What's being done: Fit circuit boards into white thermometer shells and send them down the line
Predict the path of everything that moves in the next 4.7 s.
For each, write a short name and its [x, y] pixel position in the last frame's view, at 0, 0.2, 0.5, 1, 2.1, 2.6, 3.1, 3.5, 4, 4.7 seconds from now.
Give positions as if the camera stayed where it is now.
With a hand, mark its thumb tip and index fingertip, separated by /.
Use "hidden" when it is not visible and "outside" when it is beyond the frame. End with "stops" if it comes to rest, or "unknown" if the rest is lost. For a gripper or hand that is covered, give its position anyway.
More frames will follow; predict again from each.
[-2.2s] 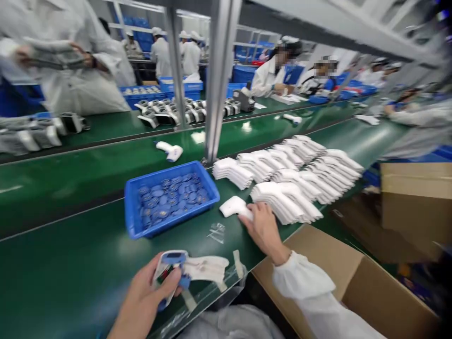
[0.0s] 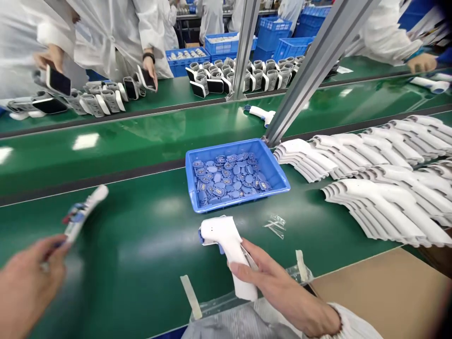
thermometer half with circuit board: [223, 249] [242, 285] [301, 329] [302, 323] outside outside [207, 291] [212, 286] [189, 328] [212, 305]
white thermometer cover shell: [229, 249] [245, 285] outside outside outside outside [212, 302] [214, 298] [194, 331] [219, 319]
small blue oval cap: hidden hidden hidden hidden hidden hidden hidden hidden [226, 244] [263, 236]
right hand: [236, 259]/[233, 240] [241, 270]/[232, 246] [264, 313]/[244, 273] [273, 331]/[250, 295] [230, 247]/[247, 285] [229, 241]/[242, 273] [213, 207]/[220, 227] [199, 182]/[202, 179] [231, 238]/[223, 240] [260, 237]/[249, 226]

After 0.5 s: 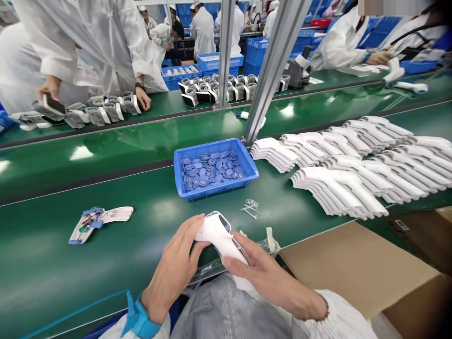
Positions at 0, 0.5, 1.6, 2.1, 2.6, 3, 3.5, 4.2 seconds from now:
thermometer half with circuit board: [227, 233] [232, 234] [182, 261] [177, 256] [179, 227] [184, 230] [162, 232] [175, 218]
white thermometer cover shell: [222, 242] [228, 245] [181, 272] [177, 265] [181, 232] [185, 236] [164, 231] [178, 222]
small blue oval cap: hidden hidden hidden hidden hidden hidden [201, 212] [229, 205]
left hand: [203, 240]/[206, 220] [206, 243]/[204, 223] [215, 243]/[215, 233] [215, 243]/[212, 234] [207, 230]/[202, 230] [192, 239]/[190, 230] [187, 213]/[189, 217] [196, 224]/[196, 218]
right hand: [225, 254]/[218, 238] [230, 265]/[220, 251] [199, 208]/[212, 234] [200, 206]/[210, 230] [193, 187]/[200, 206] [186, 175]/[190, 173] [204, 206]/[199, 211] [224, 203]/[221, 202]

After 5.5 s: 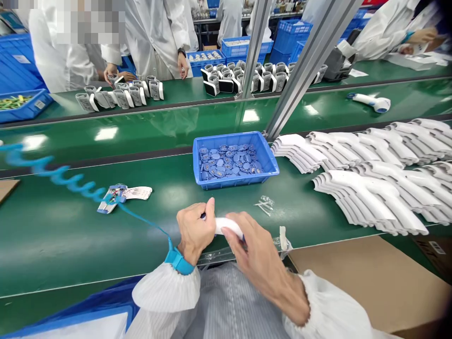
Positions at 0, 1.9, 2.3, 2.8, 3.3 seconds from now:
thermometer half with circuit board: [222, 223] [225, 129] stops
white thermometer cover shell: [222, 228] [225, 128] stops
thermometer half with circuit board: [124, 196] [122, 198] [196, 218] [228, 223] [231, 228]
left hand: [212, 201]/[208, 224] [117, 176]/[102, 184] [191, 220]/[183, 220] [223, 220]/[217, 217] [231, 219]/[230, 227]
right hand: [229, 229]/[224, 223] [233, 234]/[230, 221] [202, 215]/[200, 216] [269, 210]/[276, 214] [348, 198]/[348, 196]

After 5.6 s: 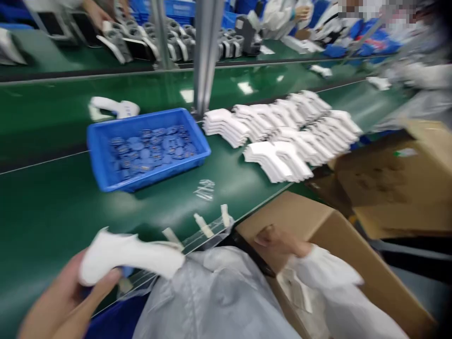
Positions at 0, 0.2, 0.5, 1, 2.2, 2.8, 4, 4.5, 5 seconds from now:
thermometer half with circuit board: hidden [159, 256] [161, 227] [146, 252] [154, 222] [132, 229] [103, 237] [117, 213] [136, 205]
white thermometer cover shell: hidden [166, 245] [158, 249] [142, 268] [152, 217] [132, 239] [108, 244] [123, 218] [140, 208]

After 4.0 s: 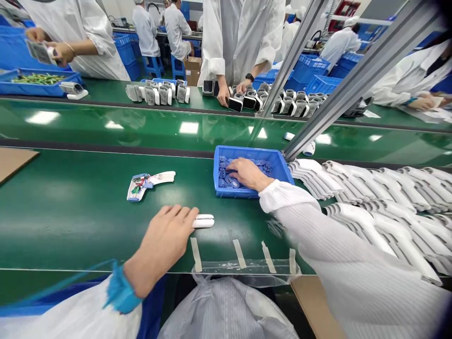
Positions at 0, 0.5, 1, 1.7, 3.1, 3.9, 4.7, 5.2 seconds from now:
thermometer half with circuit board: [197, 218] [217, 206] [234, 207] [229, 237] [227, 131] stops
white thermometer cover shell: [198, 224] [219, 211] [236, 211] [230, 232] [227, 129] stops
thermometer half with circuit board: [148, 183] [148, 183] [148, 183] [148, 183] [157, 193] [253, 232] [267, 236] [246, 238]
white thermometer cover shell: hidden hidden hidden hidden hidden hidden [379, 227] [252, 234]
small blue oval cap: hidden [232, 200] hidden hidden hidden [205, 124] stops
left hand: [187, 226]/[191, 216] [220, 217]/[217, 209] [234, 220]/[229, 217] [220, 225]/[219, 227] [158, 186]/[148, 188] [258, 230]/[245, 226] [269, 220]/[265, 231] [254, 230]/[249, 225]
right hand: [232, 173]/[227, 171] [237, 196]/[227, 193] [243, 214]/[234, 208] [246, 235]/[239, 247] [166, 205]/[172, 196] [296, 223]/[296, 236] [374, 236]/[387, 233] [261, 244]/[262, 224]

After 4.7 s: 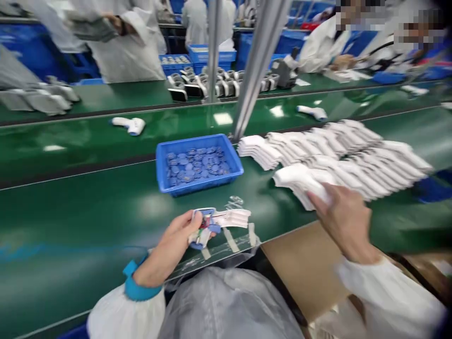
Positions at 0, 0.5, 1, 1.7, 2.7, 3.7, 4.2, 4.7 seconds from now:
thermometer half with circuit board: [216, 223] [197, 233] [179, 246] [167, 242] [149, 225] [150, 211] [165, 225] [164, 239]
white thermometer cover shell: [305, 181] [198, 228] [181, 240] [170, 246] [153, 229] [154, 216] [168, 229] [164, 232]
small blue oval cap: hidden hidden hidden hidden hidden [160, 206] [188, 215] hidden
left hand: [205, 210]/[211, 220] [195, 225]/[197, 219] [173, 249]/[177, 242] [183, 246]/[184, 239] [139, 236]/[144, 232] [157, 222]/[160, 201] [163, 221]/[162, 226] [150, 233]/[157, 230]
right hand: [302, 190]/[311, 184] [208, 234]/[208, 214] [132, 228]/[157, 238] [160, 206]/[174, 233] [172, 171]/[171, 166] [164, 204]/[146, 195] [181, 216]/[173, 217] [185, 220]/[187, 236]

